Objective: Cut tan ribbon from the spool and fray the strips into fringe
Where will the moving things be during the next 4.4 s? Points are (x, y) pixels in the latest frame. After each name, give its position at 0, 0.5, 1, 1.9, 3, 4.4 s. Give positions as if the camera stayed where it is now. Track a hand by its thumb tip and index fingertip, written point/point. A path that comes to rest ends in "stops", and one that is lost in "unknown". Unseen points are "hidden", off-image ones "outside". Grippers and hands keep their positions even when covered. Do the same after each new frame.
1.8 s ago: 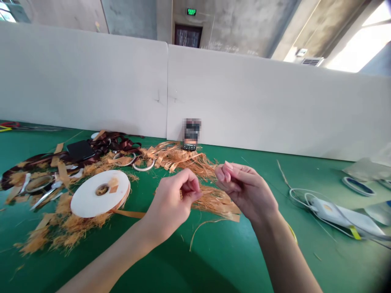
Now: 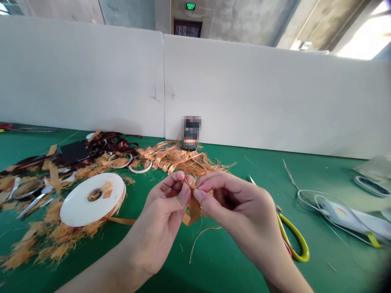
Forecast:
tan ribbon with frayed end: (194, 209) (193, 211) (196, 208) (211, 207) (236, 218) (212, 206)
left hand: (193, 188)/(183, 178) (195, 184)/(187, 167) (211, 179)/(204, 182) (211, 171)/(203, 159) (217, 178)/(209, 169) (216, 178)/(203, 166)
right hand: (197, 193)/(197, 197) (202, 188)/(200, 190) (213, 182)/(225, 172) (208, 184)/(210, 194) (215, 183)/(214, 184) (220, 172)/(220, 172)

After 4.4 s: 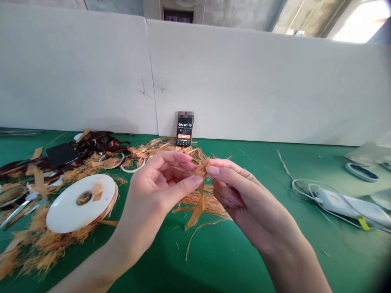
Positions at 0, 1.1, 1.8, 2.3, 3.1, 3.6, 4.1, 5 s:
tan ribbon with frayed end: (199, 205) (195, 199) (193, 211) (196, 214) (193, 224) (205, 216) (193, 196) (195, 207)
left hand: (202, 174)/(189, 162) (192, 165)/(182, 158) (204, 176)/(186, 163) (211, 182)/(192, 169) (216, 187)/(199, 170) (212, 180)/(199, 167) (197, 165)/(189, 163) (211, 182)/(202, 176)
right hand: (207, 167)/(208, 167) (206, 169)/(231, 179) (221, 155)/(229, 149) (217, 164)/(224, 152) (239, 146)/(244, 147) (207, 180)/(215, 161) (213, 179)/(217, 158) (207, 172)/(213, 160)

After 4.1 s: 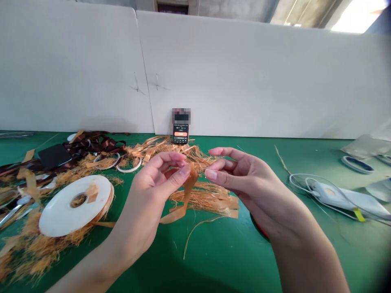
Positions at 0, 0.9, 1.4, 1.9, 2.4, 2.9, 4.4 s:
tan ribbon with frayed end: (187, 195) (189, 206) (191, 204) (194, 199) (191, 207) (195, 200) (173, 214)
left hand: (190, 162)/(182, 161) (206, 179)/(196, 173) (204, 179)/(195, 172) (203, 179)/(193, 172) (206, 182)/(197, 175) (204, 180)/(194, 172) (175, 205)/(185, 211)
right hand: (207, 176)/(212, 155) (201, 169)/(208, 157) (206, 166)/(212, 152) (217, 153)/(223, 144) (208, 170)/(214, 148) (222, 146)/(226, 142) (227, 187)/(247, 186)

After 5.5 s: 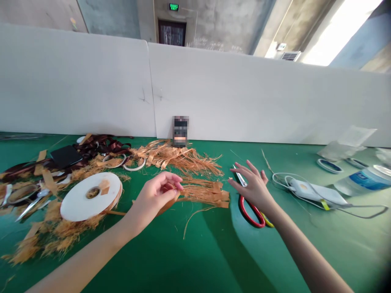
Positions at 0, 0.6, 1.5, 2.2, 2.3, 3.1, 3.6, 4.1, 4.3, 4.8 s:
tan ribbon with frayed end: (167, 206) (186, 195) (195, 180) (191, 173) (194, 171) (192, 175) (194, 179) (188, 179) (187, 183) (189, 186)
left hand: (179, 189)/(181, 183) (198, 172)/(194, 169) (198, 169)/(197, 163) (194, 152)/(191, 150) (197, 156)/(192, 154) (191, 149)/(190, 146) (197, 159)/(191, 157) (201, 161)/(196, 152) (204, 164)/(196, 158) (206, 167)/(198, 159)
right hand: (229, 179)/(230, 174) (197, 176)/(198, 180) (200, 166)/(199, 171) (198, 154)/(197, 161) (197, 156)/(196, 162) (199, 156)/(199, 166) (200, 155)/(205, 154) (203, 153)/(206, 154) (206, 147)/(203, 148) (208, 149)/(212, 146)

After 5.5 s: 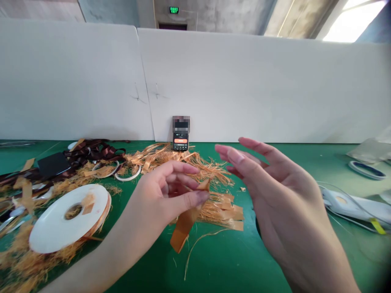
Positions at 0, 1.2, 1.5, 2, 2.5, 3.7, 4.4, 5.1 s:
tan ribbon with frayed end: (185, 223) (194, 189) (172, 225) (185, 205) (201, 212) (197, 218) (196, 216) (195, 214)
left hand: (213, 191)/(198, 176) (196, 175)/(191, 160) (191, 173)/(188, 168) (198, 175)/(186, 163) (201, 178)/(189, 171) (206, 186)/(195, 175) (203, 184)/(192, 173) (203, 182)/(190, 173)
right hand: (231, 153)/(242, 142) (203, 174)/(222, 159) (196, 186)/(215, 162) (210, 167)/(214, 159) (215, 162)/(222, 152) (207, 176)/(215, 157) (214, 165)/(224, 152) (220, 163)/(229, 150)

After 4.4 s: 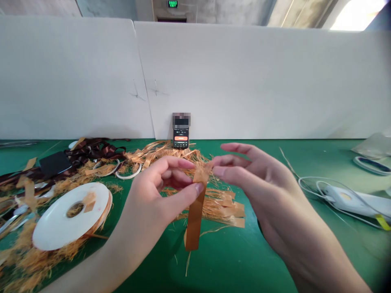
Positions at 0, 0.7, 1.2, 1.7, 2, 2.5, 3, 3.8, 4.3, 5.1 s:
tan ribbon with frayed end: (195, 213) (195, 212) (199, 221) (197, 216) (197, 211) (194, 207) (200, 212) (202, 221) (203, 226) (202, 229)
left hand: (203, 181)/(191, 170) (203, 179)/(189, 170) (207, 189)/(197, 177) (203, 183)/(193, 173) (200, 174)/(196, 173) (186, 160)/(188, 163) (201, 173)/(195, 170) (216, 186)/(198, 163) (217, 192)/(201, 169) (221, 196)/(205, 172)
right hand: (214, 161)/(224, 148) (221, 159)/(230, 146) (207, 180)/(214, 152) (221, 155)/(234, 140) (206, 170)/(215, 153) (209, 173)/(218, 158) (208, 168)/(217, 155) (204, 168)/(214, 156) (208, 168)/(218, 157) (217, 163)/(225, 151)

